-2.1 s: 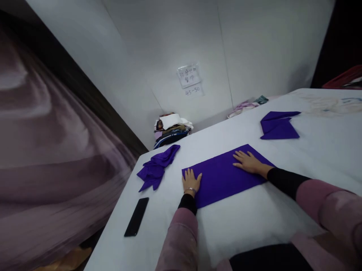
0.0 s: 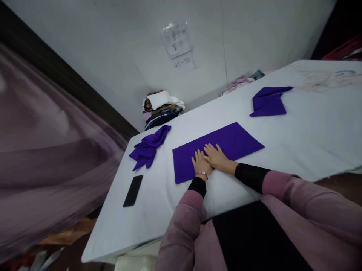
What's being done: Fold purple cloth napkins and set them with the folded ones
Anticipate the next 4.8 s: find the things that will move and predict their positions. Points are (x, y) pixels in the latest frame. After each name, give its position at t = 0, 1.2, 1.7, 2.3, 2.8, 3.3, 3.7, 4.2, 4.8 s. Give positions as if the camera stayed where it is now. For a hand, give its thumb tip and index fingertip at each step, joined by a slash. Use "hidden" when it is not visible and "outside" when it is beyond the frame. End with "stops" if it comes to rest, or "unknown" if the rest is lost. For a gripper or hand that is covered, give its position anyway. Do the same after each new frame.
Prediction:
left hand: (209, 159)/(203, 150) (198, 163)/(189, 158) (181, 169)/(173, 165) (192, 148)/(185, 145) (191, 148)/(184, 146) (199, 145)/(190, 142) (180, 146)/(172, 146) (200, 164)/(191, 156) (197, 162)/(189, 155)

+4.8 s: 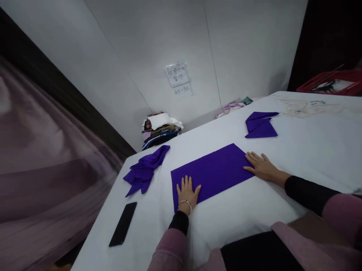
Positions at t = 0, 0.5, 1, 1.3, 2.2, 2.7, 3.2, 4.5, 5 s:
purple cloth napkin: (210, 173) (210, 173) (210, 173) (210, 173) (210, 173) (210, 173) (210, 173) (217, 162) (213, 168)
left hand: (198, 186)/(189, 178) (195, 191)/(189, 181) (187, 183)/(182, 175) (192, 170)/(187, 165) (188, 168)/(181, 165) (192, 171)/(183, 167) (191, 193)/(183, 183) (162, 163)/(165, 161) (192, 167)/(190, 162)
right hand: (244, 167)/(243, 156) (215, 182)/(212, 167) (223, 170)/(220, 155) (206, 165)/(202, 156) (215, 158)/(214, 150) (213, 164)/(213, 154) (243, 169)/(242, 157) unknown

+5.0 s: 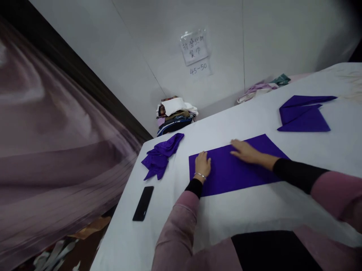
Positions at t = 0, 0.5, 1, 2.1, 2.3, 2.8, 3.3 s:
left hand: (208, 158)/(205, 152) (215, 158)/(208, 152) (216, 158)/(208, 152) (195, 157)/(186, 155) (206, 164)/(196, 158) (211, 172)/(203, 163) (210, 171)/(203, 162)
right hand: (233, 151)/(231, 142) (235, 150)/(234, 141) (228, 155)/(227, 144) (249, 147)/(250, 138) (249, 146)/(250, 138) (218, 170)/(215, 158) (262, 164)/(261, 149)

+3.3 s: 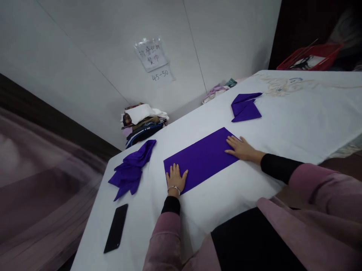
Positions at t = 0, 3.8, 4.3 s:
purple cloth napkin: (202, 158) (225, 150) (221, 150)
left hand: (186, 171)/(179, 164) (211, 153)/(206, 149) (207, 146)/(202, 142)
right hand: (225, 152)/(223, 140) (234, 136)/(233, 129) (228, 156)/(223, 148)

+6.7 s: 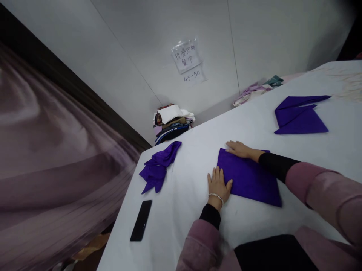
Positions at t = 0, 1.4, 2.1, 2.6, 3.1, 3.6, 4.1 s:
purple cloth napkin: (249, 175) (256, 170) (264, 181) (264, 182) stops
left hand: (231, 180)/(223, 168) (223, 149)/(221, 148) (270, 211)/(268, 194) (252, 202)/(257, 194) (246, 197)/(233, 179) (250, 201)/(230, 181) (246, 196)/(228, 180)
right hand: (227, 151)/(225, 144) (285, 170)/(279, 153) (299, 204)/(285, 192) (312, 218)/(292, 209) (246, 194)/(235, 178) (229, 174)/(222, 162) (234, 156)/(230, 145)

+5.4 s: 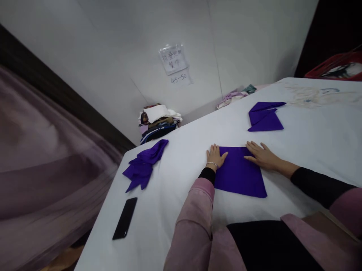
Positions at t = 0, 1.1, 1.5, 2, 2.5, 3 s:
left hand: (227, 152)/(219, 146) (229, 186)/(216, 171) (225, 194)/(219, 178) (239, 188)/(240, 183) (249, 195)/(243, 179) (247, 195)/(247, 186)
right hand: (245, 158)/(242, 146) (214, 156)/(211, 149) (230, 147)/(226, 141) (269, 167)/(259, 162) (256, 149)/(252, 146) (250, 146)/(250, 148)

